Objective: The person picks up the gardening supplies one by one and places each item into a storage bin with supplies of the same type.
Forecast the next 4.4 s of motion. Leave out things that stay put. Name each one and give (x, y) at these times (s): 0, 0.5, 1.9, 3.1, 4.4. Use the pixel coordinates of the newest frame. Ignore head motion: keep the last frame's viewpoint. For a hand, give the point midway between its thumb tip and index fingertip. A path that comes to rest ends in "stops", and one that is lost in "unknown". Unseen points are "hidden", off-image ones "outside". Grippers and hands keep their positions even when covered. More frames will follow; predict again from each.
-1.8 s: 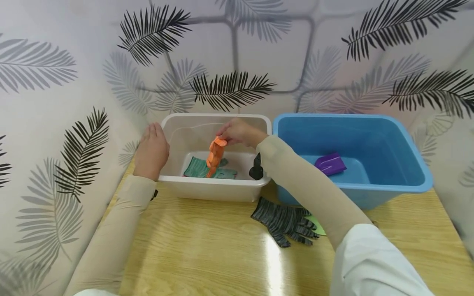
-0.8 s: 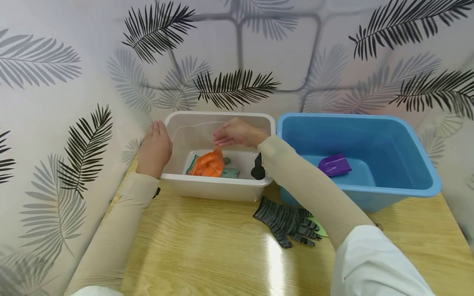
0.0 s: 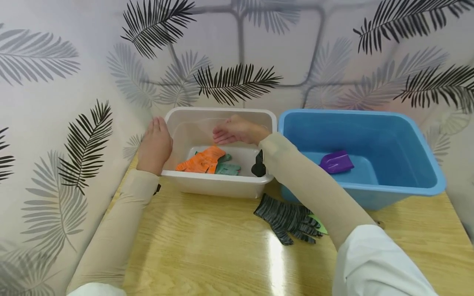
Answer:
right hand: (217, 132) (216, 126) (258, 212) (265, 221) (264, 219)

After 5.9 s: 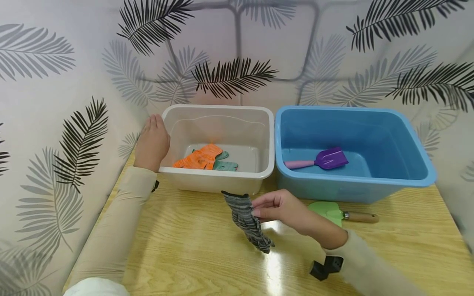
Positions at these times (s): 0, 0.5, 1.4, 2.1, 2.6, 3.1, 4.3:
gray and black knit glove: (247, 220) (249, 189) (245, 129) (230, 102) (221, 107) (218, 122) (218, 136)
right hand: (253, 205) (258, 180) (256, 118) (238, 93) (225, 98) (220, 113) (221, 127)

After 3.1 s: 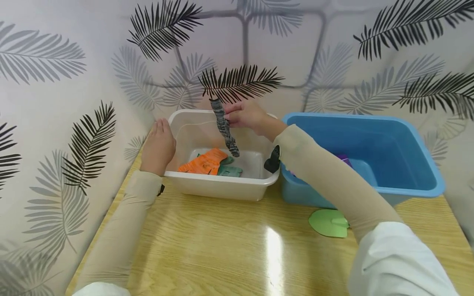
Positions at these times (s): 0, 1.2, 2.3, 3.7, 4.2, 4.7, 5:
gray and black knit glove: (224, 127) (225, 140) (222, 147) (217, 167) stops
right hand: (226, 118) (226, 131) (223, 139) (219, 135) (219, 128) (235, 113) (276, 100)

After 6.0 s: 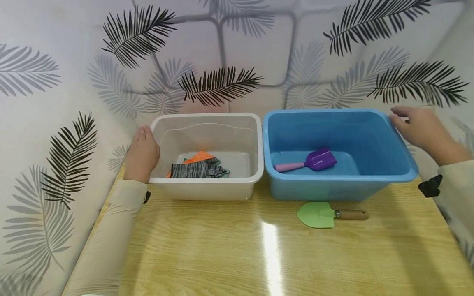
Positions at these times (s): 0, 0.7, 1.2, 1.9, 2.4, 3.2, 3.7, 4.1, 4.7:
left hand: (158, 136) (158, 135) (158, 135) (160, 125) (208, 137) (340, 220) (347, 213) (345, 209) (344, 213)
right hand: (379, 114) (382, 123) (382, 122) (382, 123) (382, 124) (383, 130) stops

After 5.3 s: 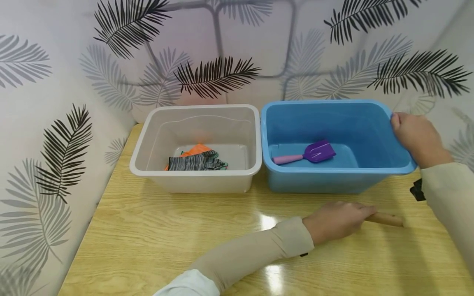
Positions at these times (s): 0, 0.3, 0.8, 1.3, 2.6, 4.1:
green trowel with wooden handle: (363, 215) (358, 212) (350, 207) (347, 197) (332, 107) (314, 103)
left hand: (361, 212) (359, 209) (351, 204) (346, 196) (326, 97) (313, 98)

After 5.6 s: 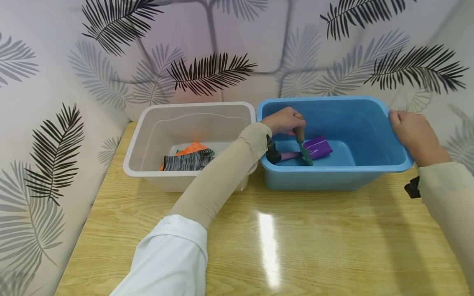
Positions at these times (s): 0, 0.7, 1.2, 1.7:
green trowel with wooden handle: (301, 143) (305, 165) (305, 165) hidden
left hand: (294, 125) (301, 128) (306, 116) (313, 91)

